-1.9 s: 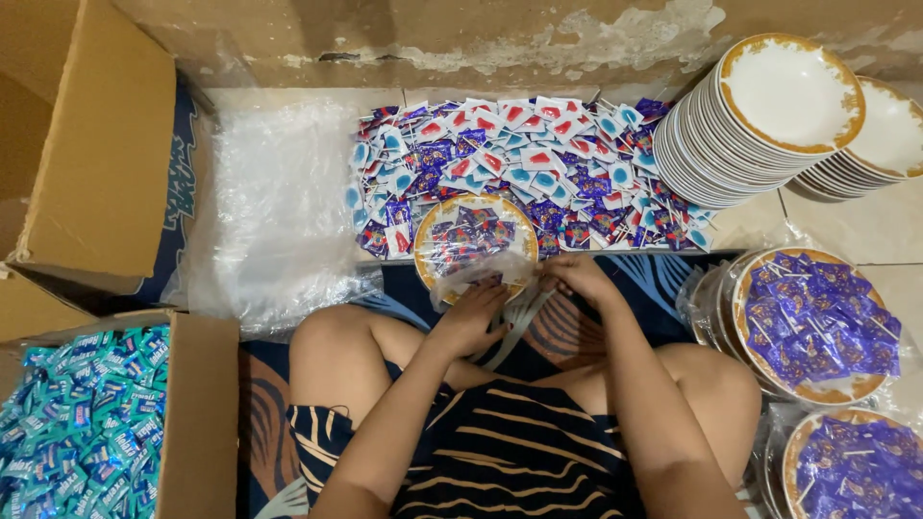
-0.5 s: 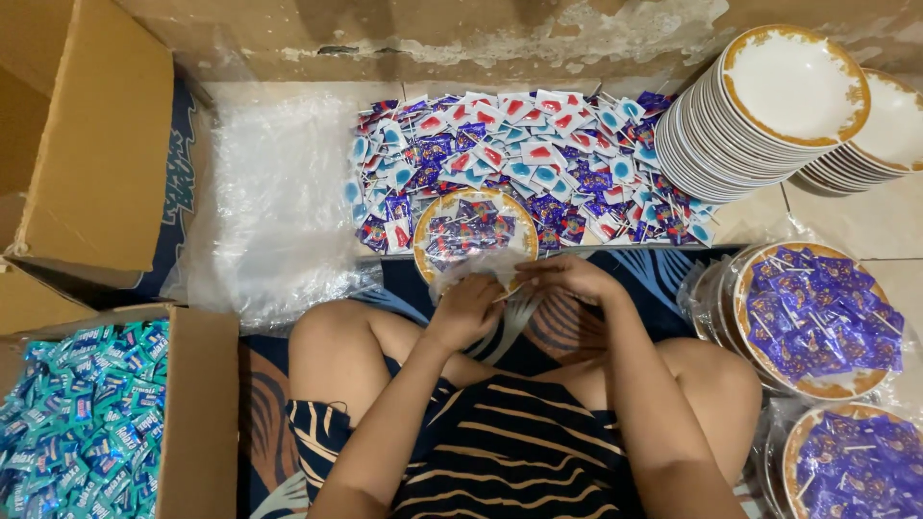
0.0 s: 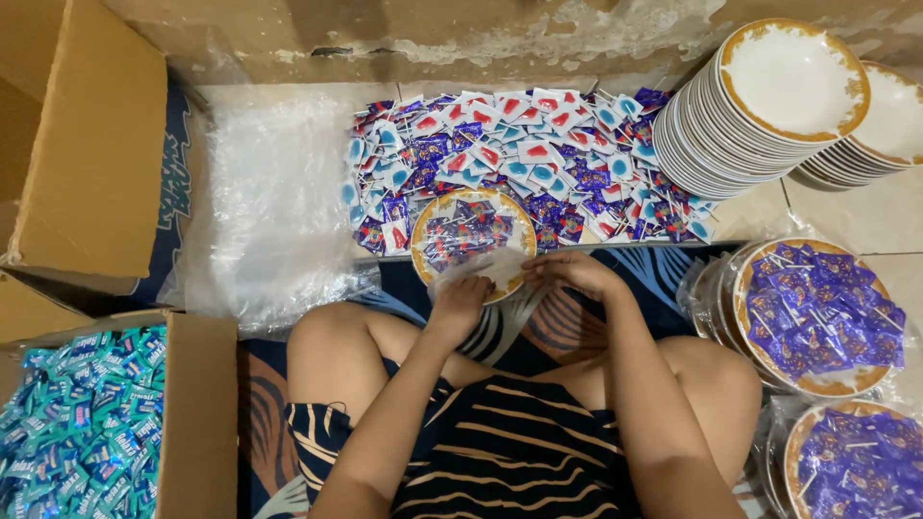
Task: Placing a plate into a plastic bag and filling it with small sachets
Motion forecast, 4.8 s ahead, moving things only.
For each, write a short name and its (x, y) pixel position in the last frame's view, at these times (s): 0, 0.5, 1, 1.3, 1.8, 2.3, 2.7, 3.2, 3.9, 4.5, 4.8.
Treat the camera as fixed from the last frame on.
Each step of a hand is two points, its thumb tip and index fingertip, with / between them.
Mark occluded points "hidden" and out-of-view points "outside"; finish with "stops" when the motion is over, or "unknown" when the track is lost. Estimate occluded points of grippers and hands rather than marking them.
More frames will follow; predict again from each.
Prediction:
white and blue sachet: hidden hidden hidden (553, 250) (522, 284) hidden hidden hidden hidden hidden hidden
purple and red sachet: hidden hidden hidden hidden hidden hidden hidden (580, 227) (510, 293) hidden hidden
left hand: (488, 295)/(488, 287) (491, 296)/(490, 275) (499, 315)/(502, 281) (494, 313)/(498, 277) (473, 291)/(478, 284) (504, 322)/(502, 298) (497, 310)/(491, 282) (494, 318)/(492, 279) (500, 308)/(506, 284) (498, 303)/(488, 270) (491, 308)/(485, 271)
right hand: (537, 271)/(525, 265) (574, 248)/(575, 247) (548, 249)/(545, 231) (553, 262)/(561, 249) (545, 299)/(541, 285) (522, 299)/(515, 294) (566, 254)/(565, 233) (586, 228)/(584, 231) (515, 290)/(507, 278) (549, 242)/(541, 243) (551, 216)/(550, 204)

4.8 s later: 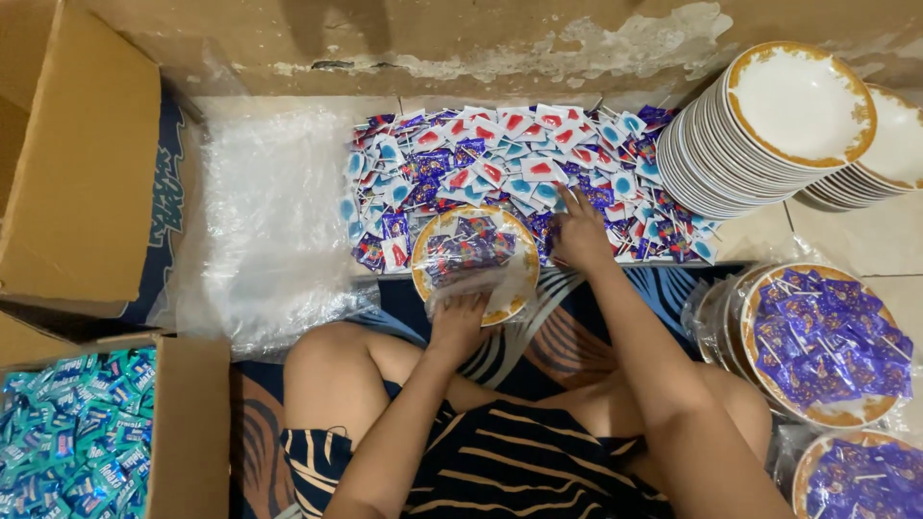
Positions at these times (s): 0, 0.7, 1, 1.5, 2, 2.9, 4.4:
purple and red sachet: hidden (566, 273) (515, 310) (479, 297) hidden hidden hidden
left hand: (494, 330)/(487, 292) (509, 331)/(489, 286) (497, 345)/(495, 284) (501, 353)/(500, 308) (493, 334)/(493, 297) (485, 321)/(492, 301) (499, 335)/(495, 305)
right hand: (555, 237)/(553, 225) (576, 275)/(566, 264) (531, 314)/(520, 300) (535, 310)/(523, 293) (564, 250)/(559, 229) (578, 261)/(576, 260) (543, 251)/(551, 223)

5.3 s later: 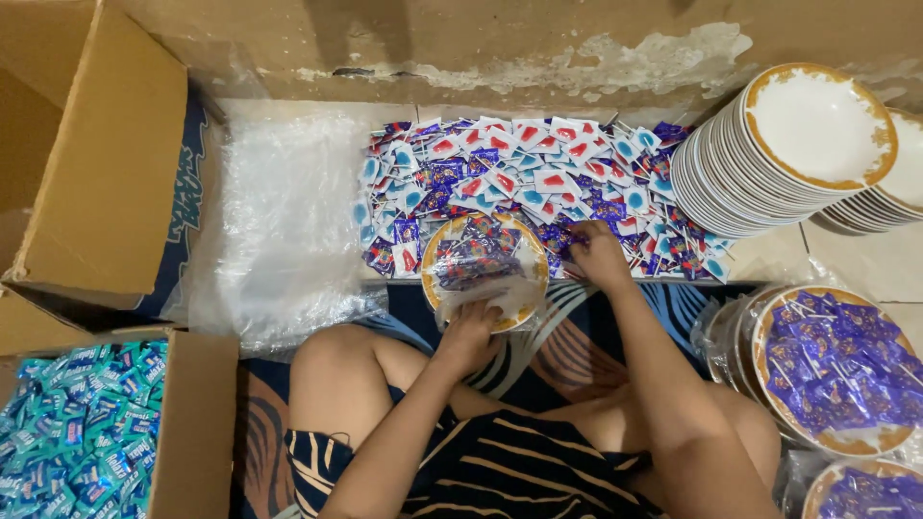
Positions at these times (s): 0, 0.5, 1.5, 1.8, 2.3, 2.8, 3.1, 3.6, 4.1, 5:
purple and red sachet: (573, 239) (522, 310) hidden hidden hidden hidden hidden hidden hidden hidden
purple and red sachet: hidden hidden hidden (576, 235) (543, 309) hidden hidden hidden hidden hidden
purple and red sachet: hidden hidden hidden hidden hidden hidden hidden (584, 253) (519, 300) hidden
left hand: (497, 339)/(499, 312) (481, 315)/(486, 309) (495, 337)/(493, 298) (496, 330)/(491, 294) (486, 323)/(490, 292) (503, 335)/(500, 306) (497, 334)/(493, 299) (496, 337)/(497, 299) (479, 313)/(483, 311) (522, 318)/(518, 295)
right hand: (572, 247)/(570, 232) (542, 317)/(528, 300) (559, 240)/(563, 226) (568, 246)/(574, 229) (548, 303)/(541, 300) (572, 294)/(569, 289) (561, 284)/(553, 264) (591, 253)/(585, 253) (539, 295)/(529, 302) (577, 277)/(571, 269)

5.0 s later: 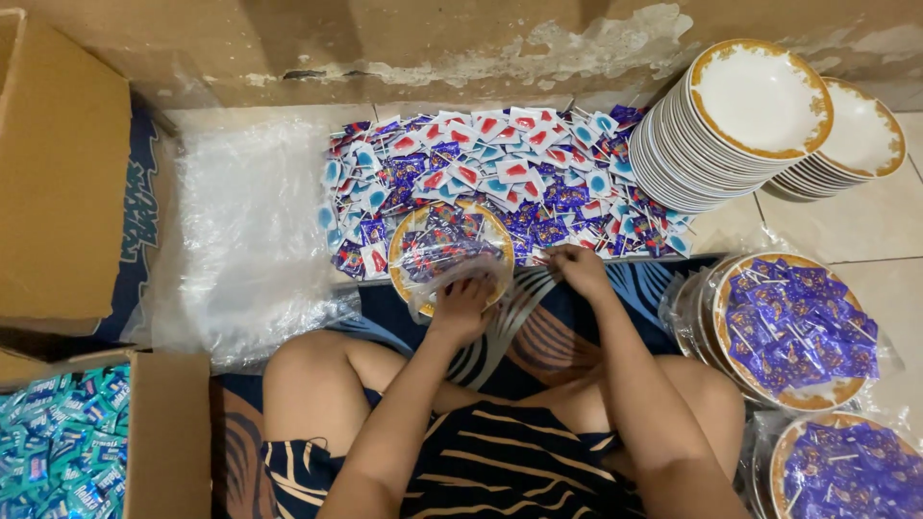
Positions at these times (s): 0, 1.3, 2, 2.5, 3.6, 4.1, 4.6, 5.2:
purple and red sachet: hidden (568, 235) (482, 320) (464, 297) hidden hidden hidden hidden
purple and red sachet: hidden hidden hidden hidden hidden (511, 256) (472, 292) hidden
left hand: (496, 307)/(490, 285) (468, 323)/(470, 309) (463, 341)/(455, 335) (438, 323)/(437, 310) (466, 323)/(461, 285) (458, 308)/(461, 300) (477, 337)/(478, 303) (475, 325)/(473, 286)
right hand: (546, 262)/(540, 254) (584, 228)/(585, 222) (483, 312)/(485, 315) (473, 295)/(479, 291) (498, 228)/(499, 203) (520, 242)/(513, 244) (493, 301)/(485, 291) (509, 224)/(507, 201)

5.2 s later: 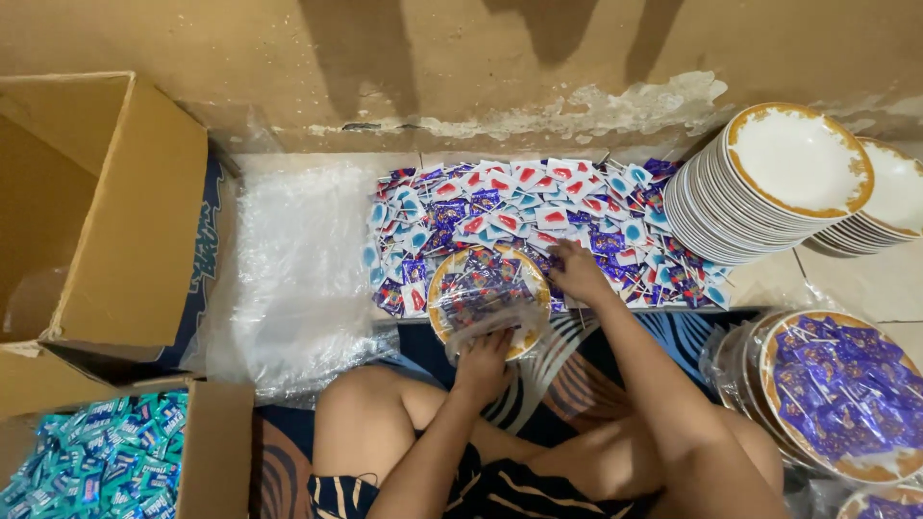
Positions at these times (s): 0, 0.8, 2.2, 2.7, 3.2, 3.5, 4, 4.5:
left hand: (512, 371)/(511, 331) (514, 365)/(517, 329) (493, 352)/(497, 342) (514, 378)/(512, 347) (508, 370)/(506, 336) (514, 368)/(513, 333) (512, 365)/(514, 334) (501, 355)/(503, 348)
right hand: (548, 272)/(546, 249) (568, 264)/(566, 247) (560, 328)/(547, 333) (538, 353)/(524, 353) (608, 291)/(615, 281) (625, 294)/(640, 281) (618, 280)/(630, 270) (538, 342)/(526, 335)

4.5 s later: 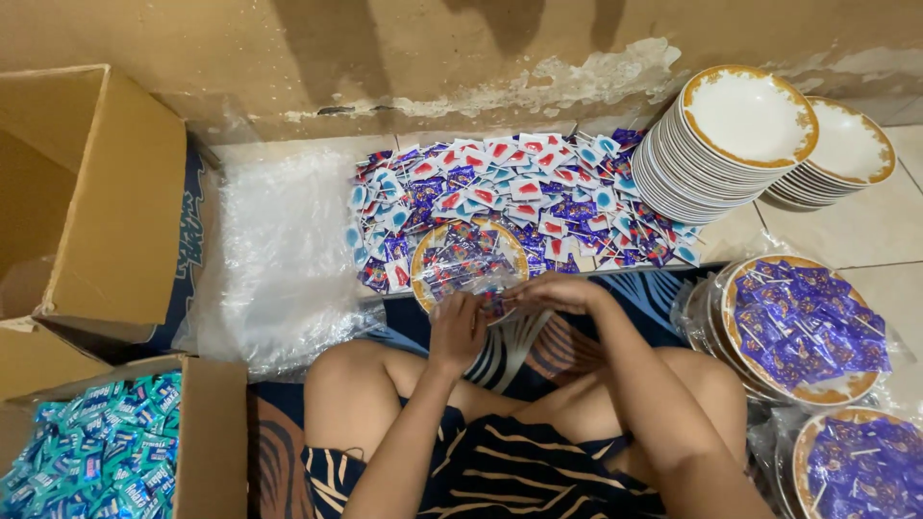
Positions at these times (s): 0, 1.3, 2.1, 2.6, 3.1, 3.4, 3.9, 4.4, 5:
purple and red sachet: hidden (536, 241) (487, 299) (484, 295) (487, 301) hidden hidden hidden hidden
purple and red sachet: hidden hidden hidden hidden hidden hidden hidden (526, 256) (489, 289)
left hand: (481, 312)/(483, 306) (497, 320)/(499, 313) (490, 339)/(484, 304) (489, 338)/(481, 308) (489, 342)/(484, 307) (491, 342)/(487, 306) (489, 333)/(478, 298) (481, 316)/(482, 303) (491, 346)/(490, 308)
right hand: (515, 297)/(504, 294) (533, 230)/(534, 233) (506, 301)/(491, 279) (493, 287)/(497, 285) (495, 308)/(493, 299) (514, 253)/(513, 245) (498, 239)/(496, 215) (531, 245)/(527, 247) (519, 267)/(514, 266)

